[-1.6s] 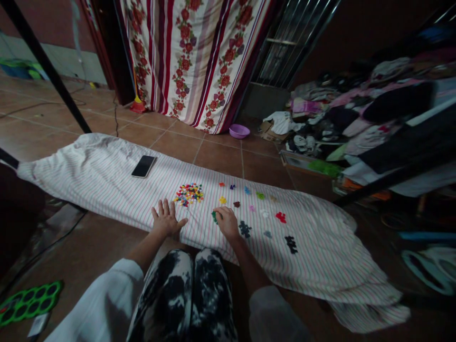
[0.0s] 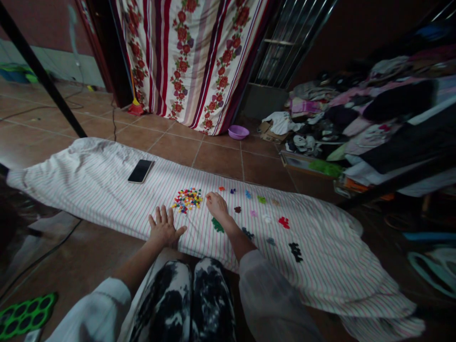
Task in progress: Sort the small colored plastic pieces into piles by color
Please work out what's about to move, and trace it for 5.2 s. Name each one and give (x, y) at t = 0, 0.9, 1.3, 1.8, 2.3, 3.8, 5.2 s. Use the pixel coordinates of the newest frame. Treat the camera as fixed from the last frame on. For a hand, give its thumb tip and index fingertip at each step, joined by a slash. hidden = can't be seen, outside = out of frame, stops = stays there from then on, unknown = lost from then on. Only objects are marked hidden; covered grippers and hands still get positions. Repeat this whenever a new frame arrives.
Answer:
small orange plastic piece: (207, 197) (220, 191) (220, 191) hidden hidden hidden hidden
small orange plastic piece: hidden hidden hidden hidden (196, 193) (218, 188) hidden
right hand: (210, 201)/(206, 198) (224, 191)/(219, 188) (224, 192)/(219, 189) (212, 193)/(208, 193) (197, 194)/(194, 196) (220, 189)/(216, 187) (195, 188)/(193, 189)

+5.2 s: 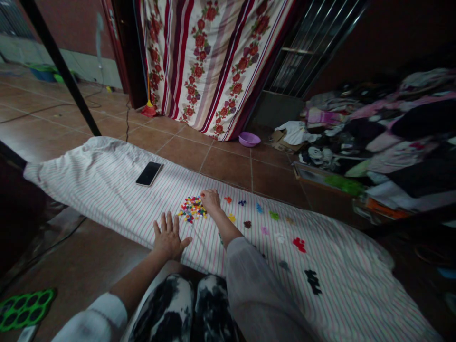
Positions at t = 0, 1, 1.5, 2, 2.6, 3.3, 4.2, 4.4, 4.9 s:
small orange plastic piece: (202, 195) (226, 197) hidden hidden hidden hidden hidden hidden hidden
small orange plastic piece: hidden hidden hidden hidden (199, 202) (231, 196) hidden hidden hidden
right hand: (202, 196)/(200, 196) (229, 198)/(224, 197) (216, 200)/(212, 200) (200, 208)/(199, 207) (201, 205)/(200, 205) (231, 197)/(229, 196) (203, 204)/(201, 203) stops

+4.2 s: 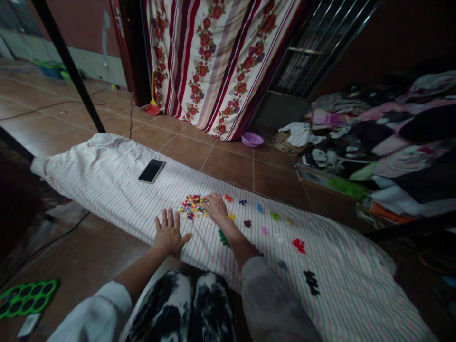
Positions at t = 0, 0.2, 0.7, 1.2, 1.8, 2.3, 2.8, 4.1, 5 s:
small dark brown plastic piece: hidden hidden hidden (200, 198) (244, 212) (248, 219) (247, 220) hidden hidden
small dark brown plastic piece: hidden hidden hidden hidden hidden hidden hidden (206, 208) (245, 217)
right hand: (203, 202)/(202, 201) (203, 203)/(201, 203) (204, 200)/(201, 202) (201, 200)/(200, 200) (246, 214)/(242, 212) (251, 220)/(246, 220) (250, 220)/(247, 223) (210, 213)/(205, 210) (249, 221)/(241, 217)

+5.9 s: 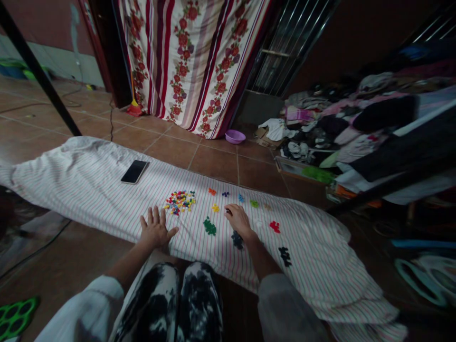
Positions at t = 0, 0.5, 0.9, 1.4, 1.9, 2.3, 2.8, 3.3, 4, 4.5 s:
small dark brown plastic piece: hidden hidden hidden hidden hidden (183, 193) (185, 196) (226, 202) (232, 208) (232, 209)
right hand: (227, 213)/(224, 210) (227, 213)/(225, 210) (215, 204)/(212, 203) (185, 200)/(182, 201) (183, 196)/(183, 198) (183, 196)/(182, 196) (188, 198)/(186, 197) (228, 204)/(224, 203) (236, 210)/(231, 206) (236, 208)/(231, 207)

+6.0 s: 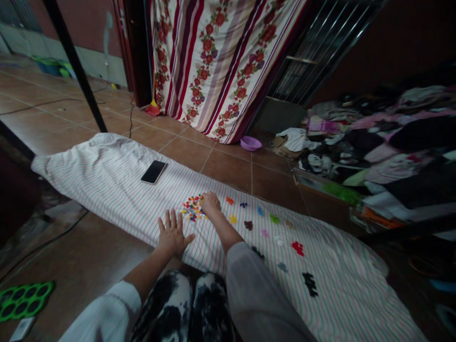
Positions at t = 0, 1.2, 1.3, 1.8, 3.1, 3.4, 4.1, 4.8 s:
small dark brown plastic piece: (202, 198) (247, 217) (246, 218) (246, 220) hidden hidden hidden hidden
small dark brown plastic piece: hidden hidden hidden hidden hidden (194, 202) (196, 203) (248, 219)
right hand: (202, 201)/(200, 200) (250, 220)/(245, 218) (250, 221)/(245, 220) (250, 221)/(245, 218) (204, 207)/(200, 206) (198, 204)/(192, 205) (198, 205)/(196, 203) (252, 219)/(247, 219)

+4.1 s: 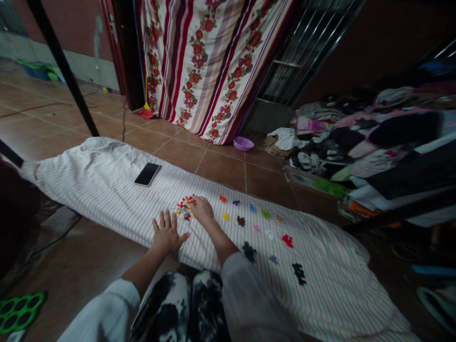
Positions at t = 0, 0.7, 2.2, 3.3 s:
small dark brown plastic piece: (190, 202) (240, 215) hidden hidden
right hand: (192, 204)/(190, 203) (244, 216)/(240, 215) (203, 211)/(199, 211) (182, 210)/(179, 209)

